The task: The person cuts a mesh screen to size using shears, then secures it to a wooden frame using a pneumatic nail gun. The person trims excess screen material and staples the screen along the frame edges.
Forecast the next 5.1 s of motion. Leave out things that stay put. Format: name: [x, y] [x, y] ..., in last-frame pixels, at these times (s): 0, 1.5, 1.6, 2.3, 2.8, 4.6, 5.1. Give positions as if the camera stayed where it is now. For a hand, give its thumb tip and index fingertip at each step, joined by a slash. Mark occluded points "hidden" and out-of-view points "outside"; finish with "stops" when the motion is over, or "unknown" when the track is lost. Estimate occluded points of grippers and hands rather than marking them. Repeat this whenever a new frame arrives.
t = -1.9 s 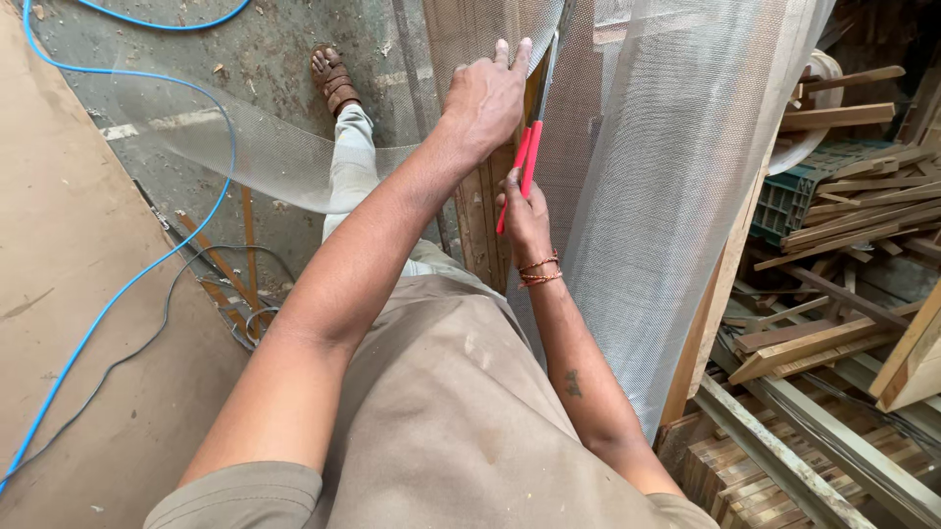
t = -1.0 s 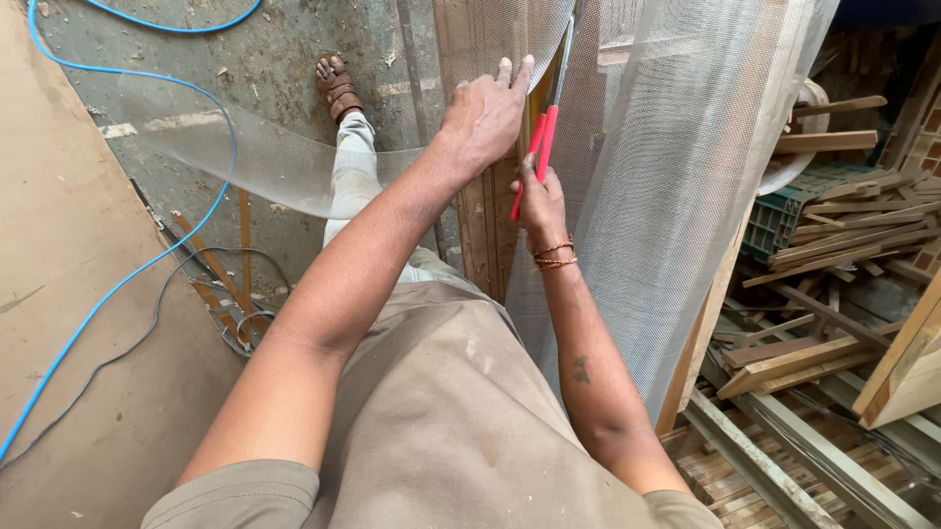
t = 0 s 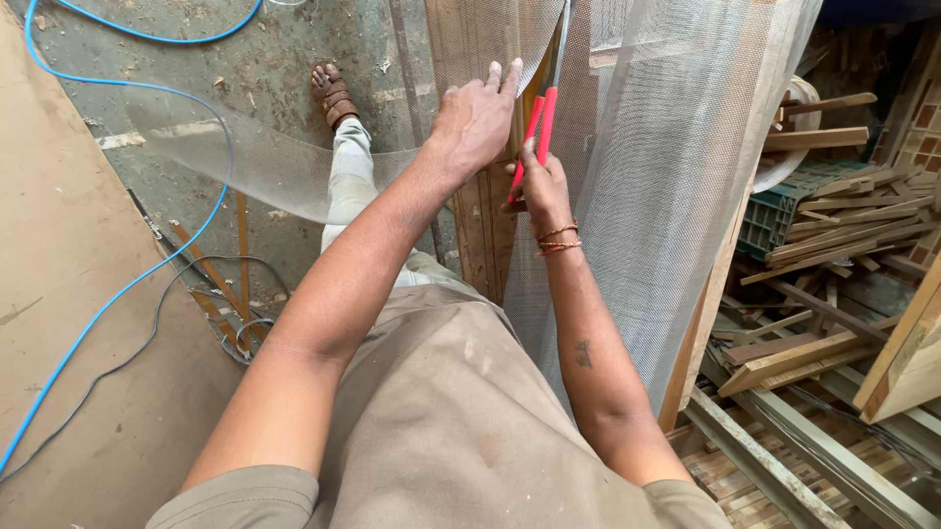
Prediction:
red-handled shears: [548, 93] [549, 92] [549, 93] [552, 93] [552, 91] [507, 250] [485, 271]
cut strip of wire mesh: [456, 66] [451, 63] [451, 66] [450, 66] [448, 62] hidden outside
left hand: [494, 109]/[512, 55] [479, 122]/[503, 60] stops
right hand: [530, 133]/[519, 154] [528, 144]/[524, 158] [528, 145]/[523, 160] [534, 137]/[523, 161] [534, 135]/[523, 160] [486, 300]/[486, 283] [484, 329]/[491, 320]

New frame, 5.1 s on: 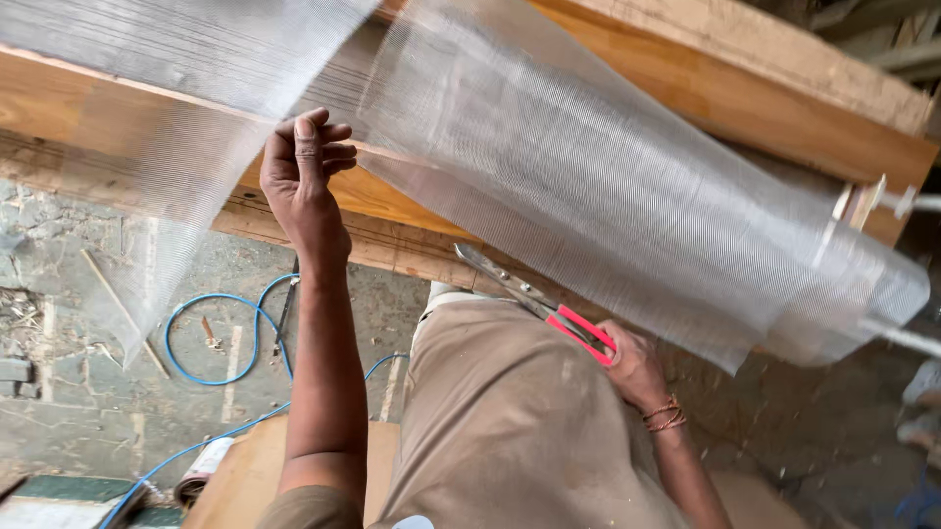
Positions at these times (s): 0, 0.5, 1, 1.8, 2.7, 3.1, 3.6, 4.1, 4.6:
red-handled shears: [551, 312] [638, 407] [674, 504] outside outside outside outside outside outside
roll of wire mesh: [625, 191] [625, 191] [625, 191] [625, 191] [700, 298] [780, 316] [889, 176] hidden hidden
left hand: [304, 126]/[324, 117] [506, 174]/[512, 181] [625, 295]/[612, 317] [618, 286]/[602, 278] [722, 353]/[684, 329] [825, 408]/[750, 337] outside/[877, 225] outside [907, 90]/[877, 88]
right hand: [596, 344]/[595, 331] [617, 453]/[631, 453] [621, 476]/[612, 484] [815, 412]/[822, 420] outside outside outside outside outside

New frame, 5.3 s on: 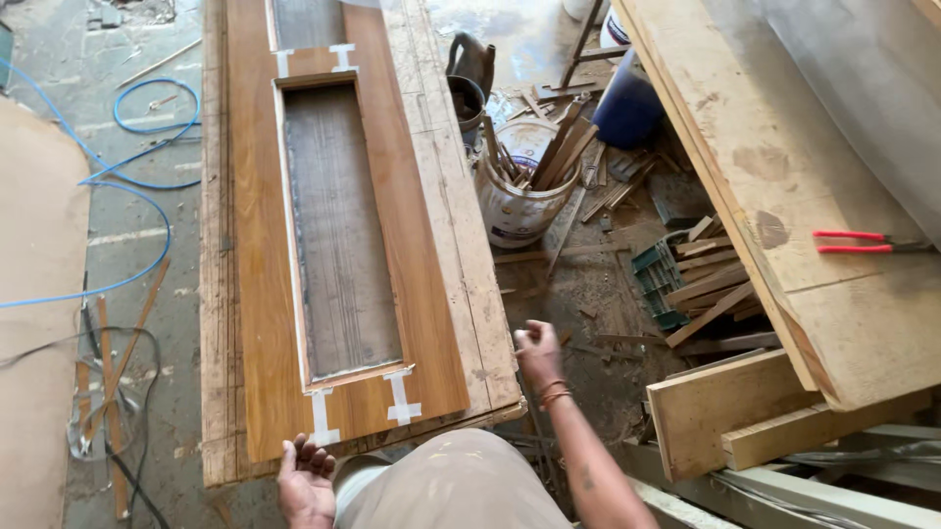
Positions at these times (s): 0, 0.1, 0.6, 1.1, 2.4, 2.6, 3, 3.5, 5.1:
orange pneumatic nail gun: hidden hidden hidden hidden hidden hidden outside outside [179, 109]
blue air hose: [110, 179] [110, 179] [110, 179] [110, 179] [110, 179] [110, 179] outside outside [132, 93]
left hand: [281, 436]/[300, 429] [259, 461]/[280, 451] outside outside outside outside outside outside unknown
right hand: [518, 324]/[526, 316] [462, 334]/[469, 324] [390, 373]/[395, 364] [243, 416]/[254, 402] [169, 155]/[186, 160] [181, 160]/[194, 166] outside outside [180, 108]/[169, 109]

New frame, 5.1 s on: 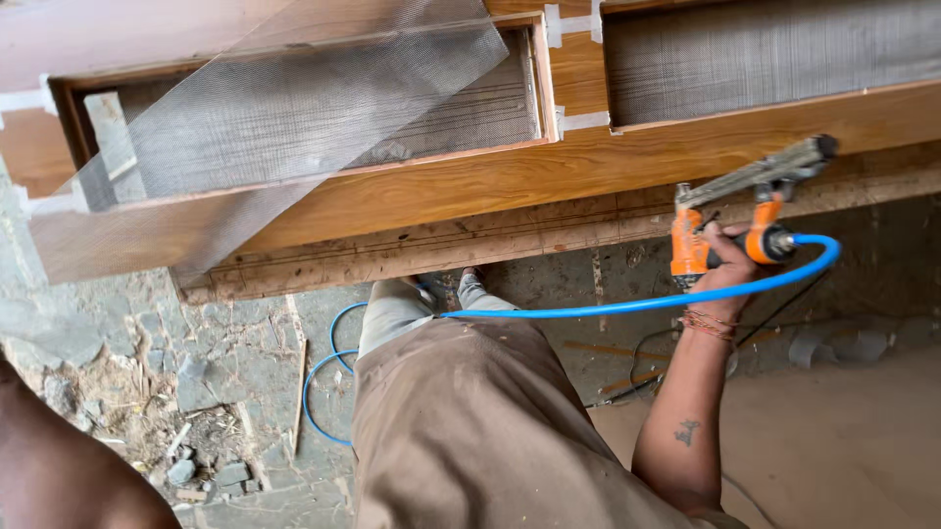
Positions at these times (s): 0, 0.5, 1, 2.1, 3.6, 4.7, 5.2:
cut strip of wire mesh: [279, 132] [279, 132] [321, 107] [349, 126] [345, 153] hidden hidden
orange pneumatic nail gun: [735, 220] [670, 287] [683, 282] [685, 214] [560, 35] [625, 142] [582, 66]
blue air hose: [662, 303] [614, 381] [605, 357] [645, 358] [580, 128] [429, 265] [662, 172]
right hand: [715, 227]/[740, 230] [653, 288]/[681, 291] [662, 289]/[685, 289] [669, 230]/[687, 225] [561, 16]/[567, 17] [637, 146]/[634, 159] [585, 51]/[583, 68]

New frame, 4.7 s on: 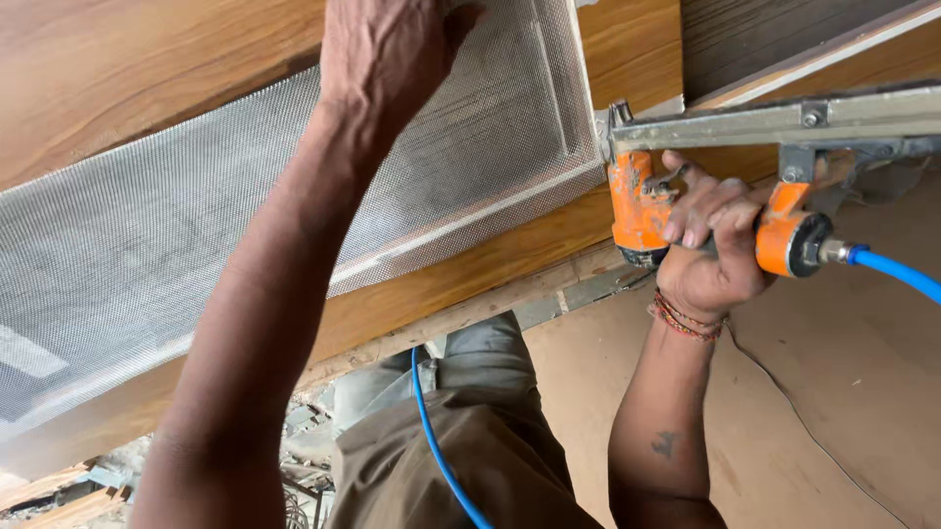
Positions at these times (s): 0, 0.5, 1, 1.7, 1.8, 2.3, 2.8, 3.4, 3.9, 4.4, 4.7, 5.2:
cut strip of wire mesh: hidden hidden [348, 192] [347, 186] [346, 191] [335, 203] [324, 214] [287, 218] [292, 233] [276, 240] [299, 243] [275, 240]
orange pneumatic nail gun: [713, 191] [636, 60] [616, 45] [593, 3] outside [645, 87] [576, 57] [543, 41] [527, 102] [500, 89] [507, 134] [466, 118]
blue air hose: [448, 478] [834, 409] [411, 372] outside [605, 175] [814, 138] [761, 49] [423, 172] [284, 422] [425, 246] [273, 465] [235, 375]
right hand: [739, 212]/[728, 222] [645, 31]/[636, 58] [620, 12]/[616, 52] outside outside [661, 93]/[703, 19] [583, 47]/[586, 77] outside/[551, 27] [533, 68]/[534, 112] [547, 30]/[543, 71] [525, 89]/[520, 133] unknown

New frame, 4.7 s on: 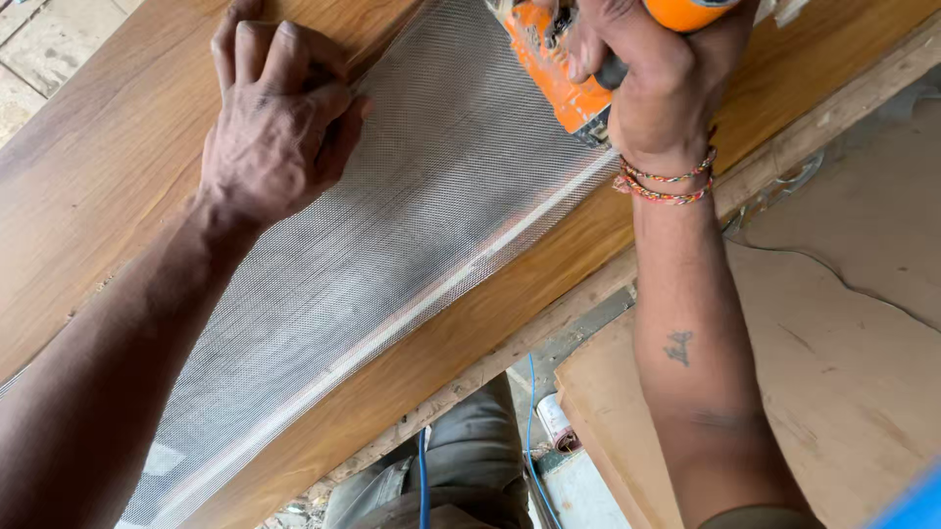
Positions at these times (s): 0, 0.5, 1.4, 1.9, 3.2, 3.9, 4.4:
cut strip of wire mesh: [375, 257] [353, 256] [328, 276] [297, 296] [296, 300] [311, 312] [289, 313]
orange pneumatic nail gun: [588, 44] [538, 42] [450, 38] [489, 129] [368, 137] [366, 187] [370, 176]
blue air hose: [423, 478] [360, 387] [258, 243] [815, 410] [504, 334] [605, 476] [462, 321]
left hand: [367, 115]/[339, 122] [370, 112]/[347, 105] [303, 185]/[286, 173] [279, 206]/[255, 191] [256, 238]/[240, 228] [226, 265]/[208, 257] [221, 275]/[212, 245]

